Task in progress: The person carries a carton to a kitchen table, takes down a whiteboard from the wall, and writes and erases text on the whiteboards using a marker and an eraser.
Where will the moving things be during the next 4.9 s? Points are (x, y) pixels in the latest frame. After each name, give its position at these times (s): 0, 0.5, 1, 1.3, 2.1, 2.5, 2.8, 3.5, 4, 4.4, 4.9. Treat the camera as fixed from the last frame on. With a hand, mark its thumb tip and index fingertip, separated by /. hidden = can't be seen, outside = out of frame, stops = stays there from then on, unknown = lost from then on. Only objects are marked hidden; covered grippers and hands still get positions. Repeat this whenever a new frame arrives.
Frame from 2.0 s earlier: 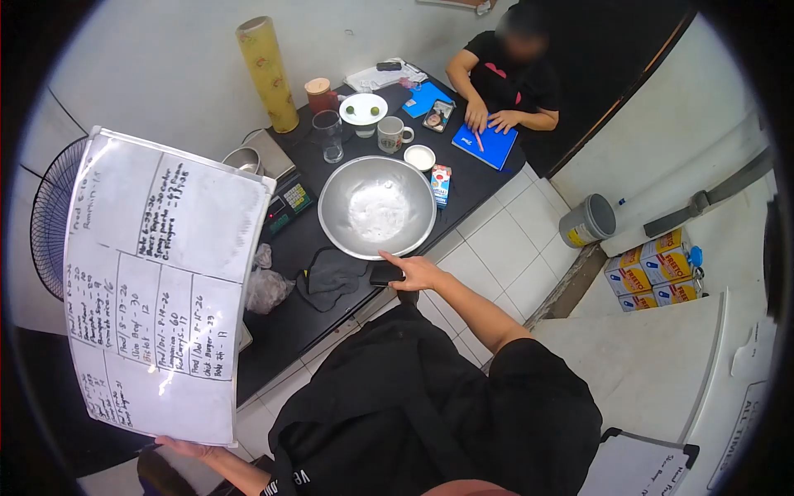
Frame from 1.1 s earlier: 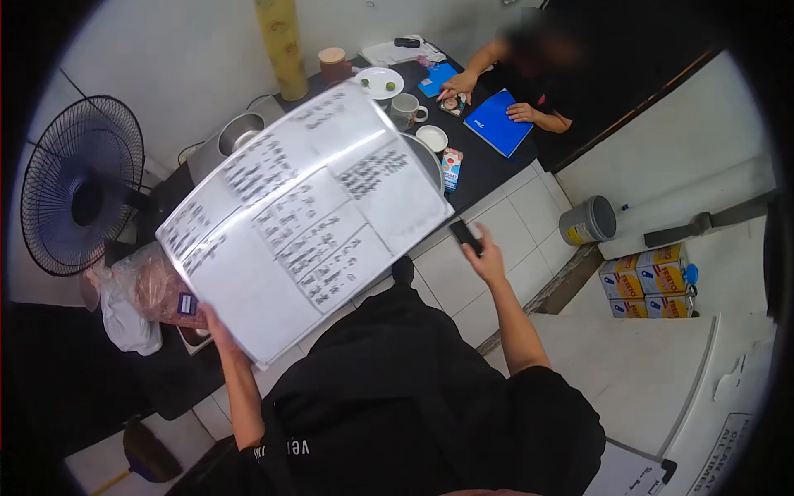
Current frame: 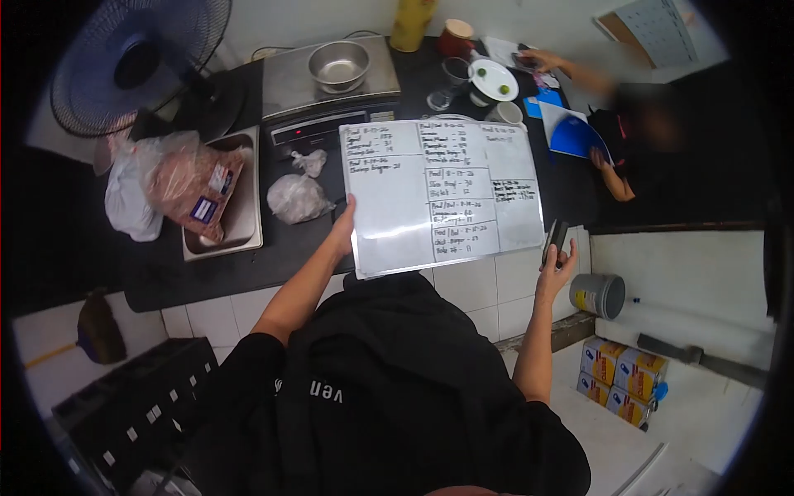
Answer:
black eraser: (555, 244) (527, 214) (443, 219) (431, 219) (410, 207) (409, 190) (390, 202) (399, 178) (422, 188) (462, 236) (591, 274)
left hand: (350, 195)/(372, 202) (339, 202)/(370, 209) (321, 232)/(327, 244) (321, 227)/(311, 231) (293, 211)/(275, 205) (318, 241)/(312, 245) (314, 199)/(319, 198) (316, 198)/(325, 206) (441, 298)/(463, 277) outside (590, 310)/(593, 300)
right hand: (553, 246)/(570, 240) (521, 221)/(545, 205) (444, 229)/(453, 201) (435, 228)/(437, 207) (414, 219)/(419, 191) (409, 194)/(422, 178) (391, 200)/(412, 188) (394, 188)/(416, 174) (419, 194)/(439, 185) (462, 240)/(480, 230) (594, 276)/(596, 268)

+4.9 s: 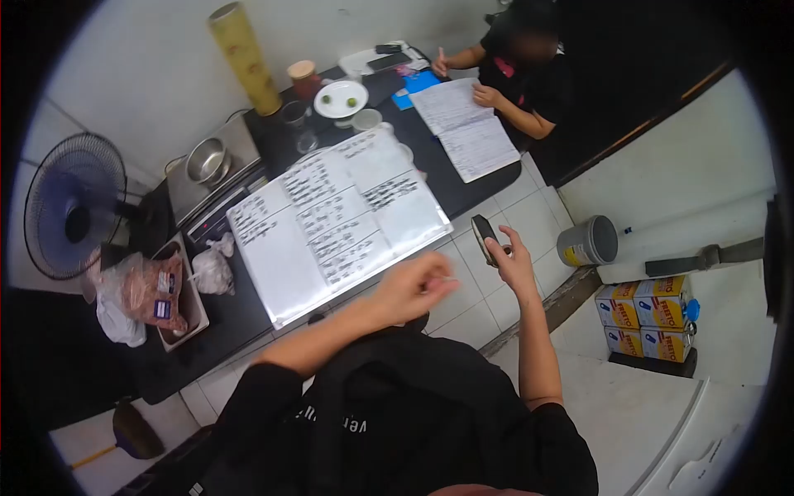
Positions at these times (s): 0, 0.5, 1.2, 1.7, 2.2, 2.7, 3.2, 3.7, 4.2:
black eraser: (488, 239) (428, 206) (473, 185) (476, 209) (456, 197) stops
left hand: (450, 290)/(446, 277) (422, 201)/(424, 205) (466, 166)/(466, 178) (479, 199)/(466, 203) (449, 182)/(443, 197) stops
right hand: (484, 242)/(497, 229) (436, 222)/(439, 182) (514, 157)/(514, 152) (507, 162)/(503, 149) (498, 143)/(496, 138) (506, 133)/(495, 126) stops

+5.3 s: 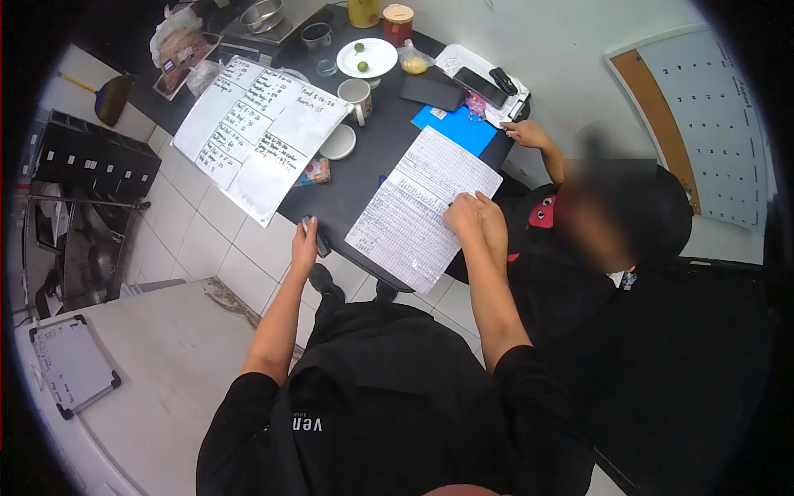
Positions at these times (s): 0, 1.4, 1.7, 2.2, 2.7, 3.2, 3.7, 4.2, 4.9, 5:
black eraser: (315, 237) (164, 166) (170, 131) (205, 112) (198, 103) stops
white marker with black end: hidden hidden hidden hidden outside (134, 479) (178, 176) (233, 65) stops
left hand: (313, 219)/(308, 225) (148, 154)/(147, 160) (162, 117)/(157, 122) (200, 113)/(200, 98) (185, 104)/(187, 93) (168, 103)/(172, 97) (169, 116)/(171, 117) (201, 83)/(208, 90) (215, 73)/(225, 88) (215, 72)/(224, 87)
right hand: (453, 209)/(460, 201) (223, 120)/(235, 101) (180, 106)/(188, 84) (235, 106)/(241, 105) unknown

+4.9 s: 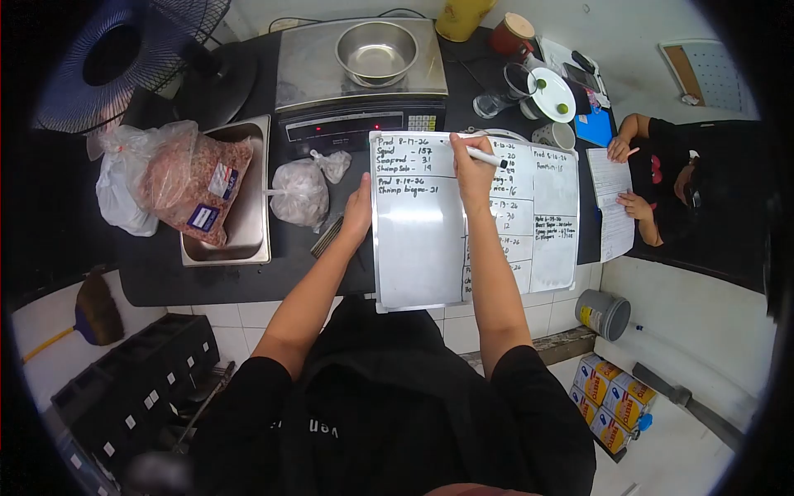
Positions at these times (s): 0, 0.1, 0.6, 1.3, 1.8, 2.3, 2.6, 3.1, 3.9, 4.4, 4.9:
white marker with black end: (481, 155) (479, 160) (482, 178) (418, 230) (547, 400) outside outside outside outside outside outside
left hand: (365, 174)/(382, 187) (366, 173)/(382, 186) (317, 175)/(350, 180) (292, 202)/(346, 213) (456, 256)/(450, 280) (518, 383)/(504, 390) (495, 411)/(480, 415) (445, 374)/(433, 381) (445, 490)/(448, 484) outside outside
right hand: (452, 138)/(460, 145) (452, 143)/(459, 150) (467, 162)/(472, 159) (386, 218)/(398, 210) (543, 385)/(558, 384) outside outside outside outside outside outside

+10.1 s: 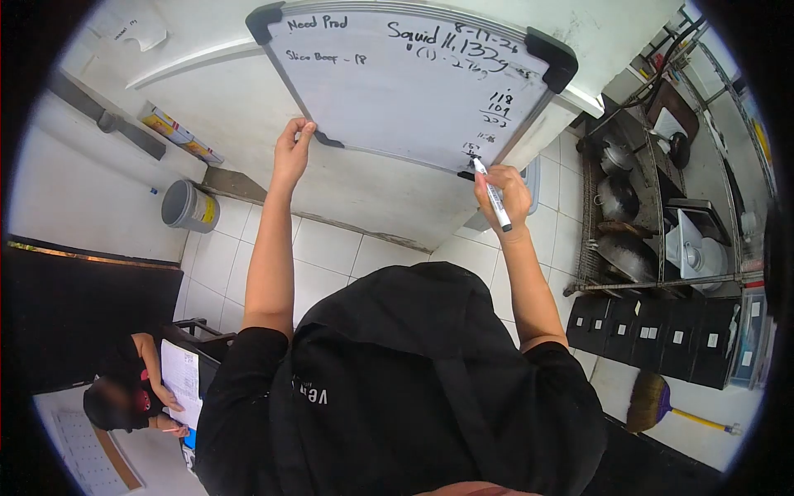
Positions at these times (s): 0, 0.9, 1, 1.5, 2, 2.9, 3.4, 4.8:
black eraser: hidden hidden hidden hidden hidden (411, 481) (411, 481) outside
white marker with black end: (493, 195) (488, 197) (485, 194) (442, 224) (392, 269) (394, 421) (289, 459) outside
left hand: (312, 123)/(312, 127) (311, 123)/(312, 127) (311, 122)/(311, 127) (298, 151)/(300, 152) (339, 294)/(347, 299) (415, 443)/(425, 432) (388, 484)/(384, 474) outside
right hand: (477, 175)/(490, 179) (472, 178)/(484, 181) (472, 177)/(482, 179) (424, 217)/(434, 214) (380, 278)/(380, 267) (393, 433)/(385, 427) (296, 474)/(296, 471) outside

